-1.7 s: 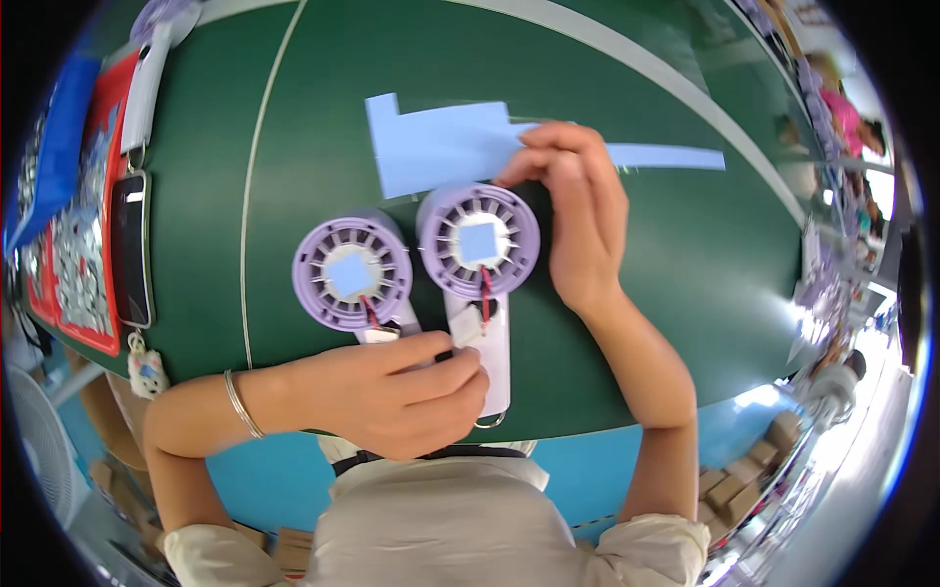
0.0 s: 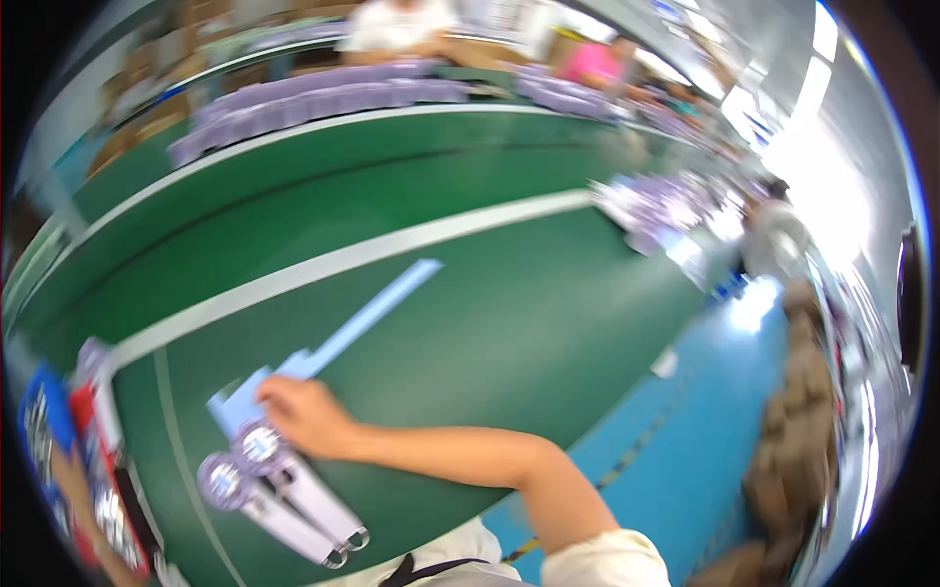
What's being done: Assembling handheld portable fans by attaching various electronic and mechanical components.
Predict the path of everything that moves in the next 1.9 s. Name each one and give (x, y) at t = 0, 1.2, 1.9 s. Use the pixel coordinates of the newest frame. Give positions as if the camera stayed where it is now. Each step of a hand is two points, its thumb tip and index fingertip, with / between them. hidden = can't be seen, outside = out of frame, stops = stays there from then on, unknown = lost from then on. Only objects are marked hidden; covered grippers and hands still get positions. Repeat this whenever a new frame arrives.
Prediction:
left hand: (83, 424)/(65, 409) (117, 497)/(108, 490) (104, 486)/(94, 473)
right hand: (283, 401)/(277, 390) (296, 373)/(292, 371) (297, 385)/(293, 381)

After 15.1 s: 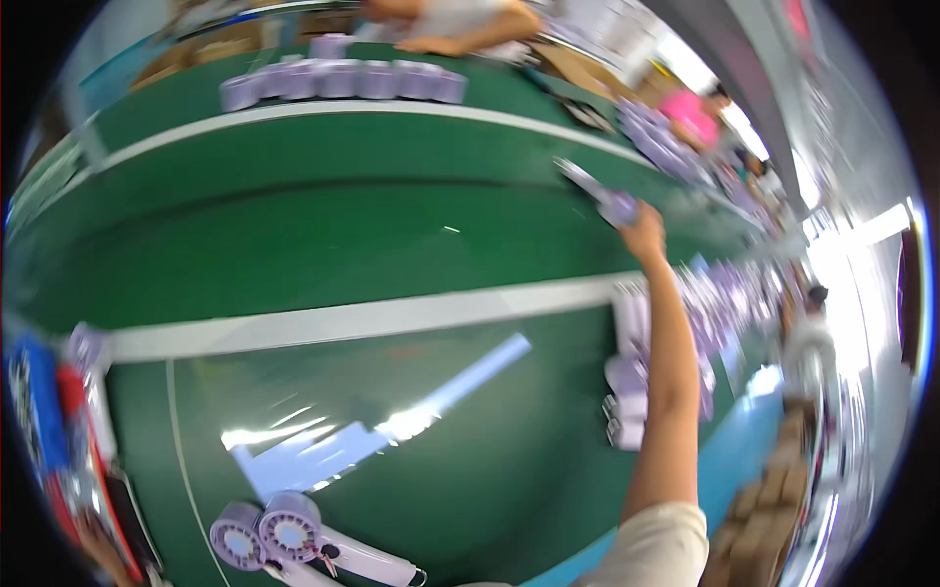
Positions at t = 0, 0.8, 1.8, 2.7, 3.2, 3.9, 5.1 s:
lilac handheld fan: (335, 549) (335, 549) (335, 549) (327, 544) (323, 542) (334, 566) (312, 579)
lilac handheld fan: (602, 197) (650, 244) hidden hidden hidden hidden hidden
small square metal plate: hidden hidden (316, 584) (368, 489) (342, 503) (300, 523) hidden
left hand: (89, 511)/(85, 504) (83, 486)/(78, 480) (344, 584)/(322, 527) (325, 550)/(279, 499) (317, 543)/(272, 492) (316, 538)/(279, 496) (288, 528)/(275, 532)
right hand: (626, 229)/(645, 205) (666, 272)/(694, 245) (357, 575)/(324, 557) (400, 486)/(377, 472) (406, 493)/(381, 479) (339, 520)/(312, 502) (326, 518)/(311, 504)

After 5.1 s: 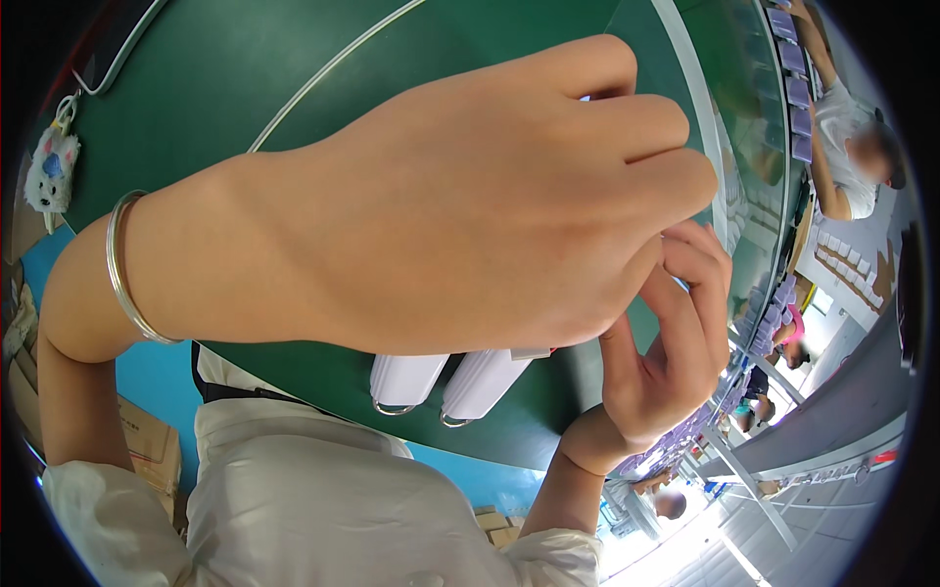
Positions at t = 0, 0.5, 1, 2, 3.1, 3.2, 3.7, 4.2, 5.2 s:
lilac handheld fan: (407, 370) (407, 370) (407, 370) (443, 291) (462, 283) (463, 283) (466, 283) (459, 253) (458, 266)
lilac handheld fan: (492, 371) (493, 375) (524, 334) (524, 334) (524, 334) (524, 334) (524, 334) (524, 334) (525, 317)
small square metal plate: hidden hidden (601, 26) (588, 217) (537, 211) (539, 209) (509, 209) stops
left hand: (553, 263)/(524, 248) (516, 282)/(592, 218) unknown
right hand: (578, 288)/(610, 265) (573, 290)/(610, 262) (651, 235)/(714, 185) (577, 244)/(613, 189) (541, 243)/(555, 194) (543, 243)/(557, 195) (647, 258)/(689, 207) (619, 230)/(663, 198) (699, 246)/(703, 246)

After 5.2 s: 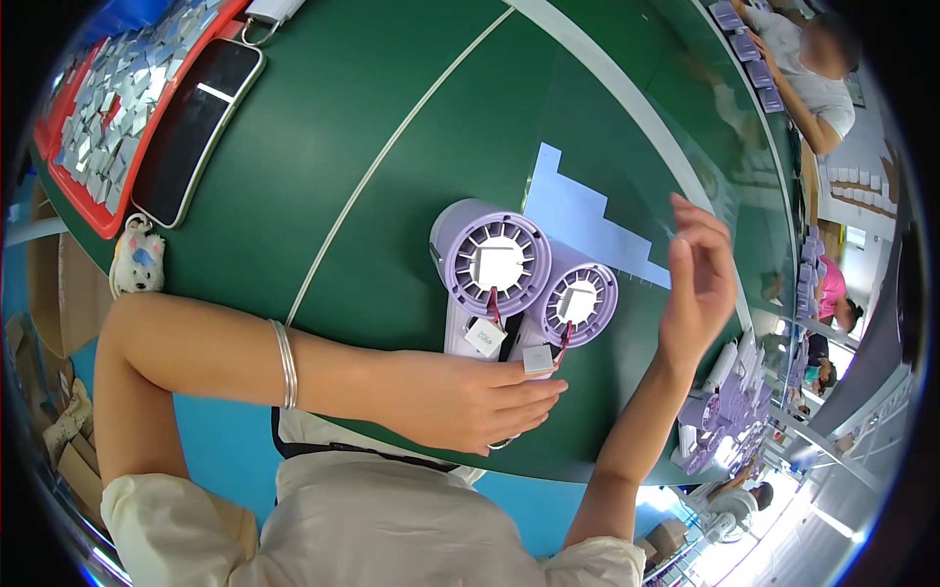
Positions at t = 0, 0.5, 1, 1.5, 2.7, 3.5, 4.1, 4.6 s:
lilac handheld fan: (482, 316) (483, 323) (478, 323) (479, 326) (500, 323) (504, 324) (512, 321) (513, 319)
lilac handheld fan: (548, 345) (555, 349) (550, 350) (549, 351) (565, 350) (569, 350) (579, 356) (581, 351)
small blue square pad: hidden (575, 325) (581, 310) (586, 310) (588, 313) (588, 313) hidden hidden
small blue square pad: (549, 154) (549, 154) (549, 154) (549, 154) (549, 154) (580, 181) (513, 305) (489, 278)
left hand: (486, 450)/(539, 406) (495, 442)/(539, 403) (492, 428)/(531, 401) (492, 428)/(534, 400) (499, 428)/(537, 403) stops
right hand: (669, 243)/(672, 241) (580, 327)/(598, 317) (589, 311)/(607, 301) (592, 314)/(608, 303) (561, 191)/(575, 160) (596, 176)/(594, 177) (550, 304)/(600, 256) (530, 270)/(553, 236)

